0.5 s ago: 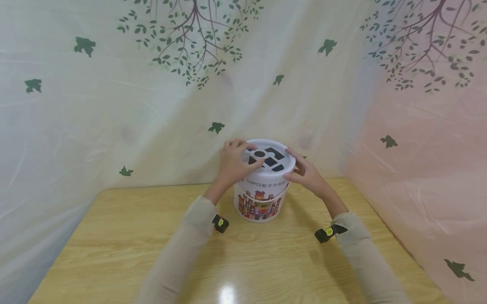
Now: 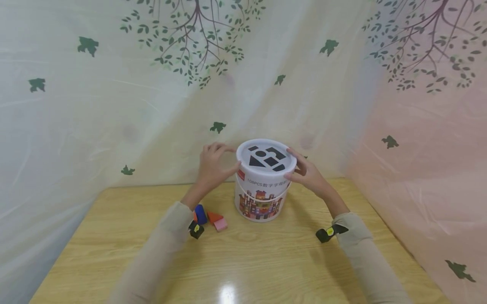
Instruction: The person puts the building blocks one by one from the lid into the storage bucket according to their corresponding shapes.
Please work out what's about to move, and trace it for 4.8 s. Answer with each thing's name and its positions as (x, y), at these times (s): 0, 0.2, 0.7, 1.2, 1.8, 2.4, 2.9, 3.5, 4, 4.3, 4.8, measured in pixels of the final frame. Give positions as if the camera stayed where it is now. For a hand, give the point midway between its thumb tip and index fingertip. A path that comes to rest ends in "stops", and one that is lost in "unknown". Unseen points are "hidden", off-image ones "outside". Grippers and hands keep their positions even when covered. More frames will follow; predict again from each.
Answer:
pink half-round block: (221, 225) (221, 225) (221, 225) (221, 225) (221, 224) (225, 228) (225, 227) (226, 226) (228, 201) (229, 183) (248, 159)
left hand: (239, 157) (233, 163) (225, 200) (221, 223) (222, 226) (226, 228) (226, 229) (230, 225) (231, 202) (231, 185) (251, 161)

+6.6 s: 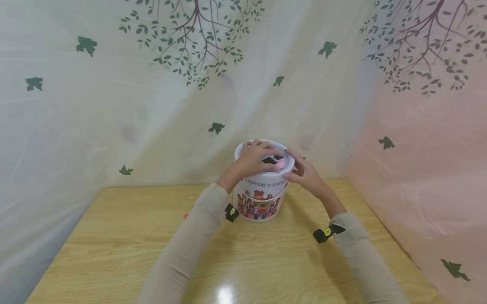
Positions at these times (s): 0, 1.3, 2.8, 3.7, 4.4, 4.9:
orange triangular block: (213, 215) (213, 215) (213, 215) (213, 215) (216, 217) (214, 204)
left hand: (282, 161) (262, 157) (216, 212) (215, 217) (217, 218) (213, 205)

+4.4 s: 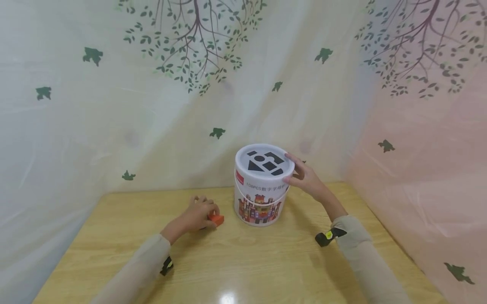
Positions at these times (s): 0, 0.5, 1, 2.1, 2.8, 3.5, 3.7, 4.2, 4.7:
orange triangular block: (217, 220) (214, 206) (215, 179) (246, 155) (255, 161) (255, 163) (255, 163) hidden hidden
left hand: (218, 221) (214, 208) (215, 180) (247, 156) (256, 161) (257, 164) (257, 163) (255, 160) (251, 159)

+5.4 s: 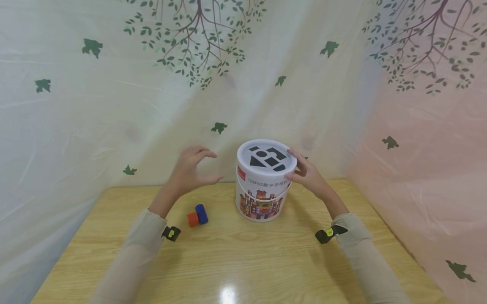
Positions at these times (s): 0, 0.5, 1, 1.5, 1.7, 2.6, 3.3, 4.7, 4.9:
blue cylinder block: (201, 214) (201, 214) (201, 214) (202, 213) (204, 214) (210, 215) (212, 192) (250, 139) (254, 139)
left hand: (220, 168) (210, 195) (205, 215) (204, 216) (205, 216) (211, 217) (216, 196) (251, 139) (255, 139)

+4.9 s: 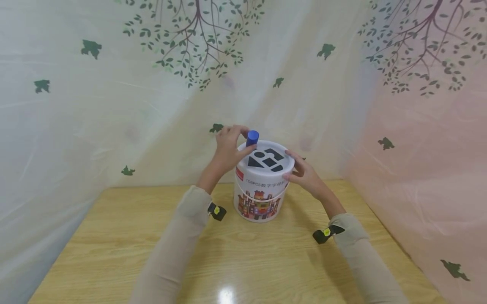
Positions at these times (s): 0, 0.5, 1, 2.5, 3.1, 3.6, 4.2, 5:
blue cylinder block: (252, 139) (257, 142) (260, 145) hidden hidden hidden hidden hidden
left hand: (253, 139) (259, 142) (261, 145) (261, 142) (237, 146) (214, 170) (196, 208) (192, 219)

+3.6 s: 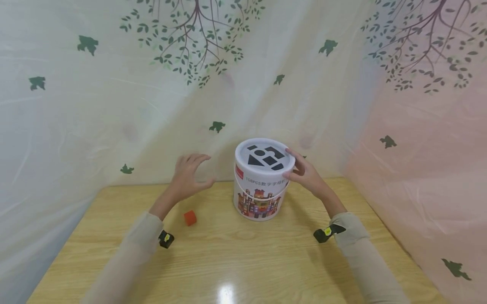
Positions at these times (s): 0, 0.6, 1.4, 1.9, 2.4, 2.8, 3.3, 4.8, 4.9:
orange cube block: (190, 218) (190, 218) (190, 218) (190, 218) (191, 217) (191, 217) (192, 215) (215, 172) (218, 168)
left hand: (213, 169) (196, 207) (192, 218) (191, 218) (192, 217) (192, 218) (194, 215) (216, 172) (219, 169)

